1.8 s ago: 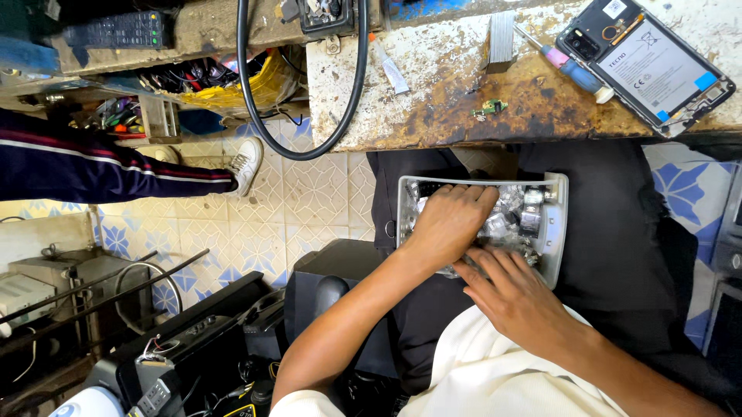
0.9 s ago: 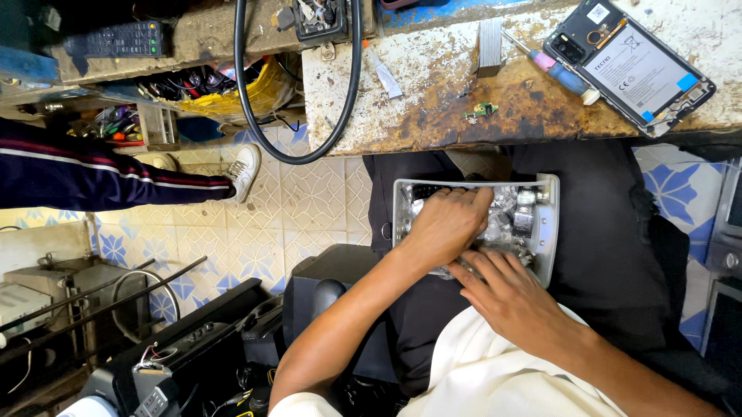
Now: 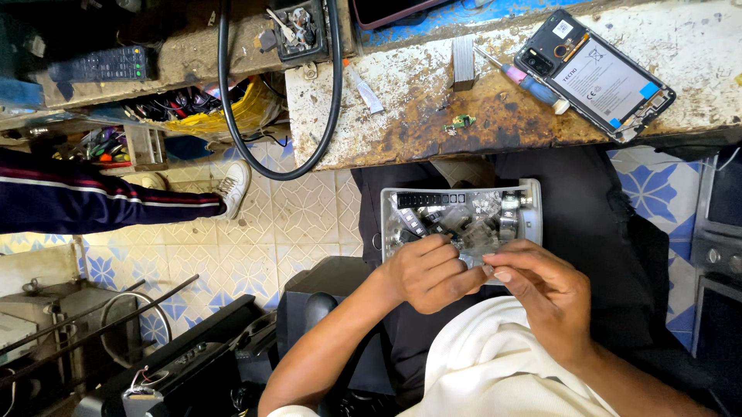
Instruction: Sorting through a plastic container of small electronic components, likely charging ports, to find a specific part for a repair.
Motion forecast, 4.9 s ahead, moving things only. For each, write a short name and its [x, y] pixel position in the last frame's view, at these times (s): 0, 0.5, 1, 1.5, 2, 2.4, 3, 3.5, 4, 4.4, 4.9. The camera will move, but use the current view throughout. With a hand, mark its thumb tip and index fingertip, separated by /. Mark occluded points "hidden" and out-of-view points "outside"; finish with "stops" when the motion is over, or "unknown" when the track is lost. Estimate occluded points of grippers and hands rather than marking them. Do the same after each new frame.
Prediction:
clear plastic container of components: [461, 229] [461, 229] [461, 229] [462, 234] [460, 233] [455, 236] [482, 235] [488, 234] stops
left hand: [479, 281]/[484, 268] [481, 273]/[482, 267] [492, 270]/[489, 260] [504, 282]/[500, 249] [486, 261]/[488, 244] [471, 250]/[482, 241] [496, 275]/[495, 241] [474, 249]/[498, 236] [487, 255]/[502, 248] [495, 255]/[496, 234] [488, 250]/[494, 249]
right hand: [500, 268]/[487, 260] [503, 270]/[492, 263] [502, 271]/[492, 257] [574, 209]/[569, 213] [531, 202]/[525, 201] [520, 205]/[516, 203] [556, 210]/[551, 208] [565, 212]/[562, 209] stops

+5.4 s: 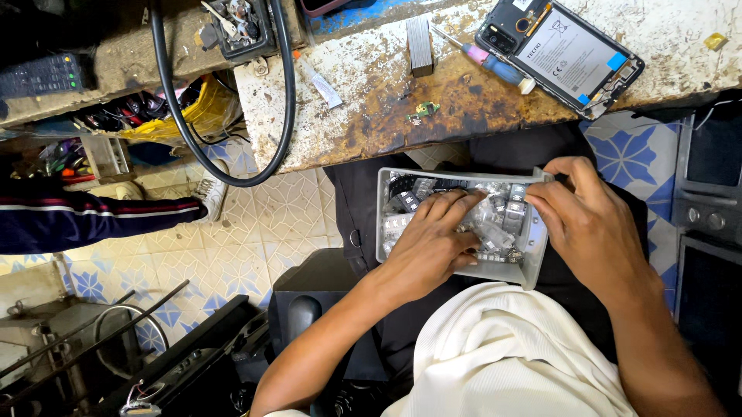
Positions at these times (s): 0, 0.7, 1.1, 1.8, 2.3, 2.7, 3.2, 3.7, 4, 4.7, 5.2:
left hand: [475, 258]/[474, 249] [464, 243]/[459, 244] [453, 239]/[460, 242] [447, 243]/[459, 247] [452, 249]/[466, 247] [485, 253]/[467, 243] [466, 230]/[496, 201] [500, 294]/[497, 232] [499, 281]/[478, 247] [471, 260]/[505, 243] [470, 259]/[479, 260]

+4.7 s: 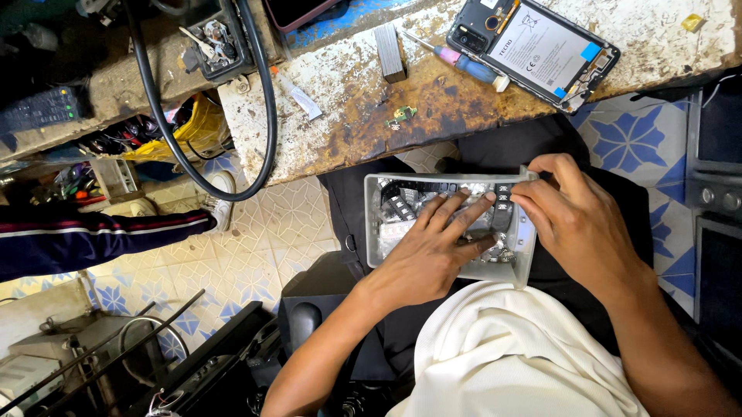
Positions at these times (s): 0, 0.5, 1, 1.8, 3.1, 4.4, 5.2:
left hand: [460, 261]/[493, 242] [459, 260]/[468, 261] [466, 250]/[475, 244] [485, 240]/[468, 236] [489, 214]/[491, 218] [504, 212]/[499, 213] [468, 216]/[483, 204]
right hand: [519, 195]/[520, 192] [519, 195]/[520, 192] [520, 195]/[521, 194] [523, 198]/[524, 194] [527, 195]/[526, 193] [551, 186]/[550, 183] [529, 219]/[528, 206]

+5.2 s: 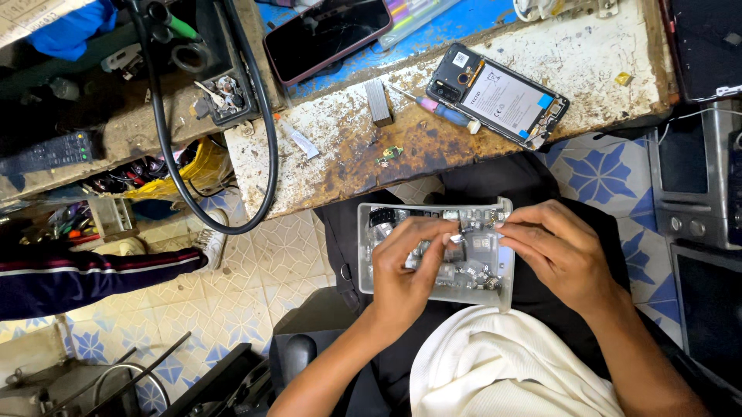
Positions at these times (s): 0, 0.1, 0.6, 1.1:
clear plastic container of components: [435, 253] [434, 253] [434, 265] [616, 220]
tiny metal charging port: [456, 237] [441, 242] [414, 256] [341, 270]
left hand: [447, 237]/[460, 226] [434, 242]/[445, 238] [414, 258]/[416, 257] [340, 280]/[338, 276]
right hand: [502, 241]/[500, 229] [520, 223]/[514, 216] [495, 225]/[489, 223] [714, 202]/[719, 187]

